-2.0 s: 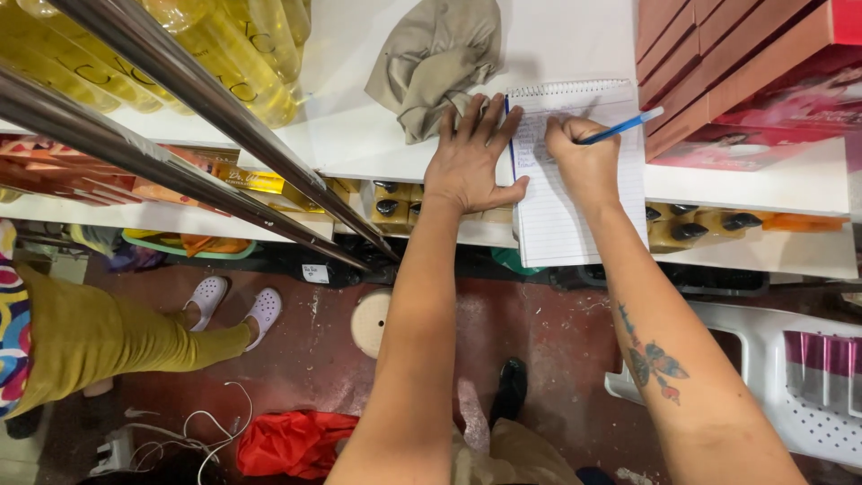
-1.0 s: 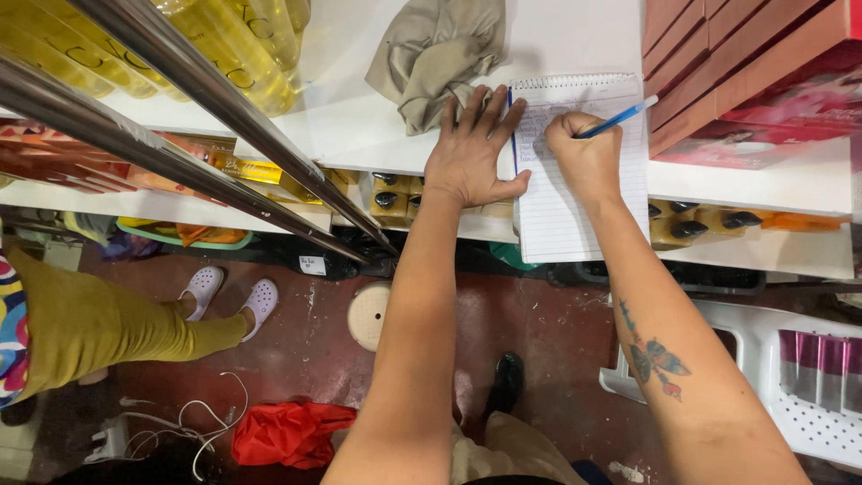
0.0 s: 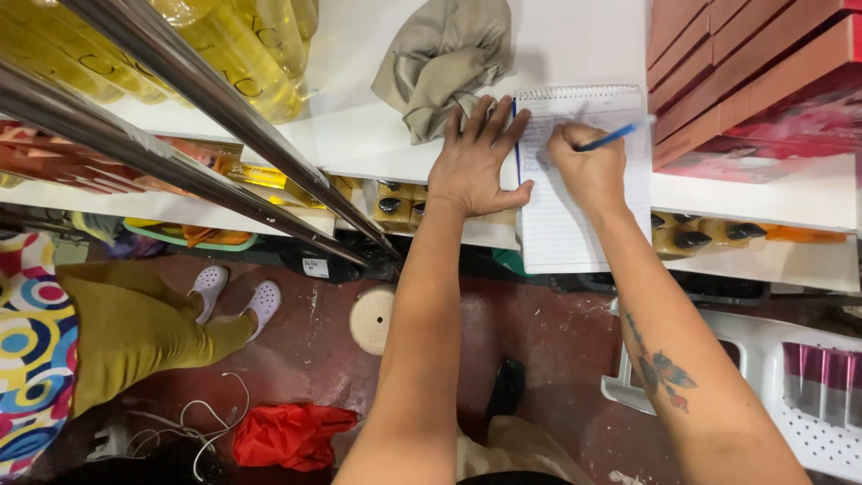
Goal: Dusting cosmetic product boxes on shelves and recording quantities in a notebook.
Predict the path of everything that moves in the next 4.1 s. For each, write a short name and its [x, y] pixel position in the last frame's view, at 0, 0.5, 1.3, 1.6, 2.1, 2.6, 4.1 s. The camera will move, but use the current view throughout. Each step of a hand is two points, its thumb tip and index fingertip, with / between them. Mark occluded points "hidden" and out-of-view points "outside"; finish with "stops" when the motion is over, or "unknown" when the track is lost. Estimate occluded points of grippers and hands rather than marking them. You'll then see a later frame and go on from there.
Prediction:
right hand: [557, 133]/[568, 155] [561, 137]/[573, 162] [564, 136]/[574, 158] [565, 133]/[578, 156] [562, 133]/[568, 154] [570, 134]/[579, 159] [574, 132]/[583, 156]

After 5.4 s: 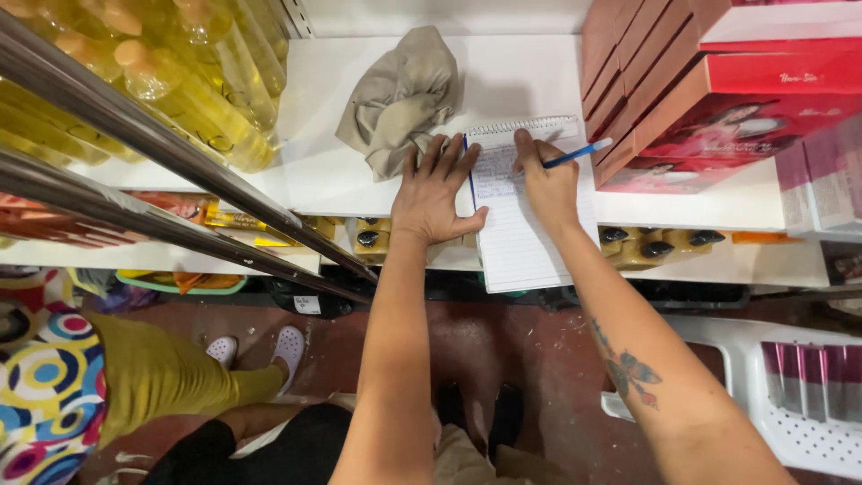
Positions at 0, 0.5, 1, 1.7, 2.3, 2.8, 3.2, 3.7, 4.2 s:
white spiral notebook: [532, 202] [535, 206] [518, 144] [519, 132] stops
blue pen: [567, 158] [552, 328] [522, 244] [620, 240] [620, 212] [607, 184] [595, 159] [599, 127] [591, 88]
left hand: [484, 213]/[473, 146] [484, 215]/[475, 150] [487, 215]/[480, 169] [502, 215]/[490, 168] [568, 254]/[573, 188] [566, 261]/[564, 187] [568, 265]/[564, 188] stops
right hand: [521, 133]/[521, 170] [520, 303]/[528, 264] [496, 222]/[489, 192] [610, 249]/[624, 244] [615, 256]/[615, 237] [605, 240]/[596, 210] [595, 212]/[582, 183] [589, 176]/[584, 142] [578, 125]/[579, 93]

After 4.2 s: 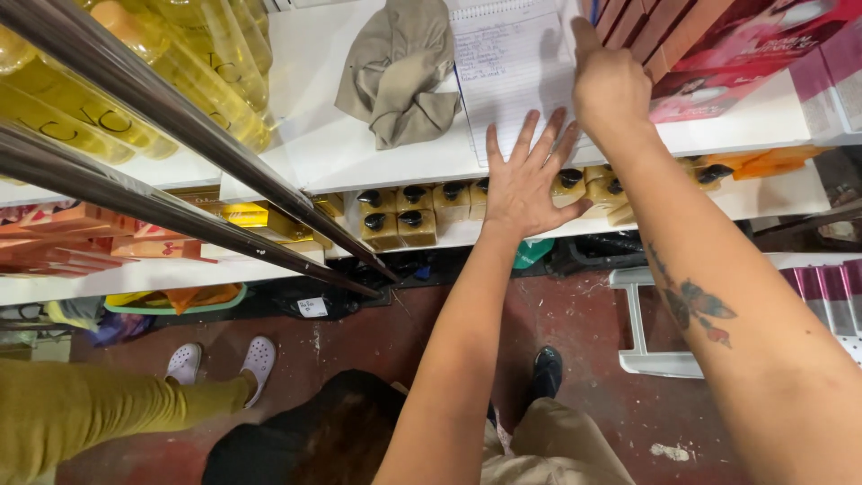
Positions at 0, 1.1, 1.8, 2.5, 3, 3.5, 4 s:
blue pen: [594, 13] [623, 62] [624, 135] [612, 139] outside [835, 22] hidden
left hand: [587, 208]/[573, 123] [586, 206]/[570, 122] [589, 208]/[574, 123] [554, 169]/[498, 91] [667, 83]/[592, 57] [661, 23]/[616, 19] [657, 23]/[614, 16]
right hand: [584, 56]/[581, 21] [623, 130]/[616, 99] [628, 168]/[623, 138] [606, 181]/[605, 162] [852, 88]/outside [819, 45]/[797, 28] [798, 51]/[784, 32]

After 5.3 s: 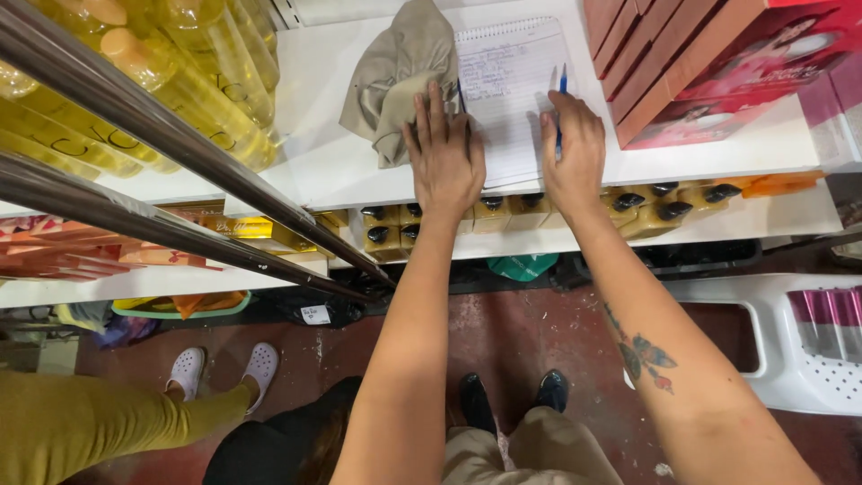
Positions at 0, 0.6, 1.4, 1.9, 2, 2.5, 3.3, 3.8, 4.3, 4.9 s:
white spiral notebook: [515, 101] [511, 102] [505, 108] [508, 106] [506, 106] [505, 107] [504, 112] stops
blue pen: [560, 102] [562, 80] [558, 65] [564, 63] [562, 63] [564, 60] [557, 66] [560, 67] [557, 68] [565, 75]
left hand: [475, 136]/[463, 123] [480, 151]/[470, 120] [469, 153]/[462, 111] [471, 152]/[458, 115] [473, 150]/[459, 114] [469, 153]/[455, 117] [467, 157]/[454, 120] [469, 158]/[454, 121] [467, 159]/[454, 122] [463, 155]/[442, 124]
right hand: [547, 115]/[554, 97] [528, 43]/[521, 50] [509, 60]/[518, 94] [516, 57]/[534, 89] [517, 59]/[535, 90] [519, 60]/[533, 91] [518, 65]/[535, 93] [522, 63]/[542, 94] [520, 65]/[537, 93] [533, 45]/[521, 83]

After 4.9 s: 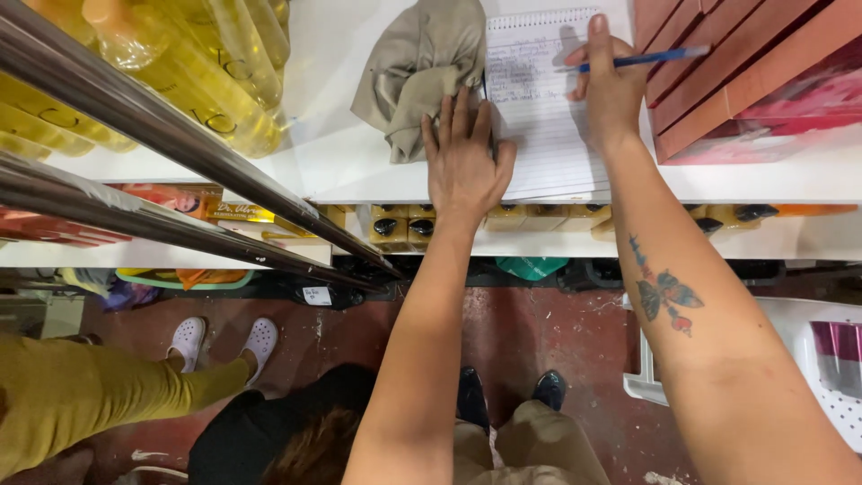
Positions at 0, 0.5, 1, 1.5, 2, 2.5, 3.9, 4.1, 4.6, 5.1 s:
white spiral notebook: [550, 101] [551, 91] [562, 95] [600, 116] [680, 257] [786, 322] outside outside outside outside
blue pen: [633, 59] [579, 180] [566, 220] [638, 256] outside outside outside outside outside hidden
beige dusting cloth: [419, 77] [423, 57] [435, 71] [449, 76] [503, 131] [738, 463] outside outside outside outside
left hand: [503, 143]/[482, 105] [500, 131]/[474, 91] [487, 125]/[456, 79] [447, 118]/[421, 82] [469, 118]/[509, 135] [719, 310]/[720, 293] outside outside outside outside
right hand: [601, 20]/[578, 65] [523, 165]/[539, 127] [532, 200]/[540, 160] [625, 186]/[624, 171] outside [741, 424]/[762, 399] outside outside outside outside

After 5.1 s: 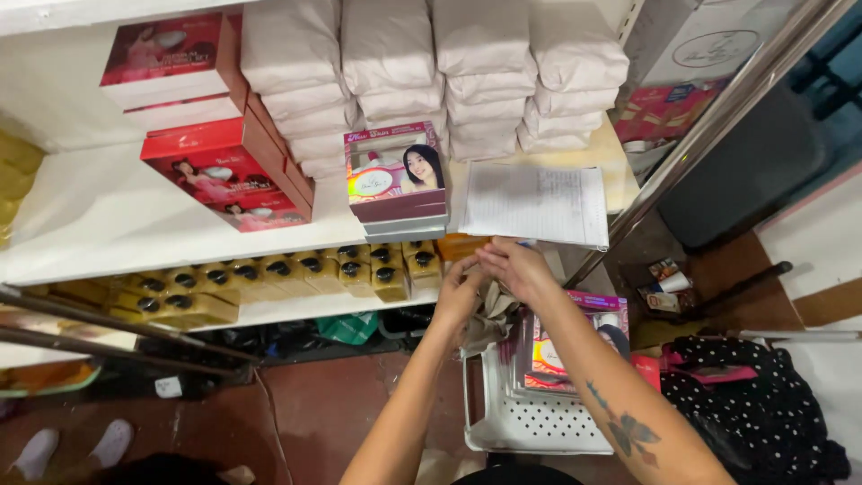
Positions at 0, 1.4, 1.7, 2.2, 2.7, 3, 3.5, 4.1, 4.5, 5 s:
beige dusting cloth: [488, 313] [502, 259] [458, 293] [425, 196] [379, 189] [376, 164] [401, 165] [418, 201] [413, 199] [387, 185]
left hand: [482, 270]/[481, 258] [495, 230]/[491, 206] [449, 255]/[455, 225] [348, 183]/[326, 165] [363, 188]/[366, 171] [354, 186]/[357, 164] [339, 184]/[333, 163] [342, 185]/[337, 166] stops
right hand: [501, 238]/[498, 241] [521, 243]/[490, 251] [514, 260]/[455, 260] [439, 193]/[433, 166] [328, 194]/[354, 163] [341, 159]/[359, 126] [384, 142]/[407, 128] [387, 205]/[403, 159] [391, 195]/[410, 171] [363, 185]/[382, 159]

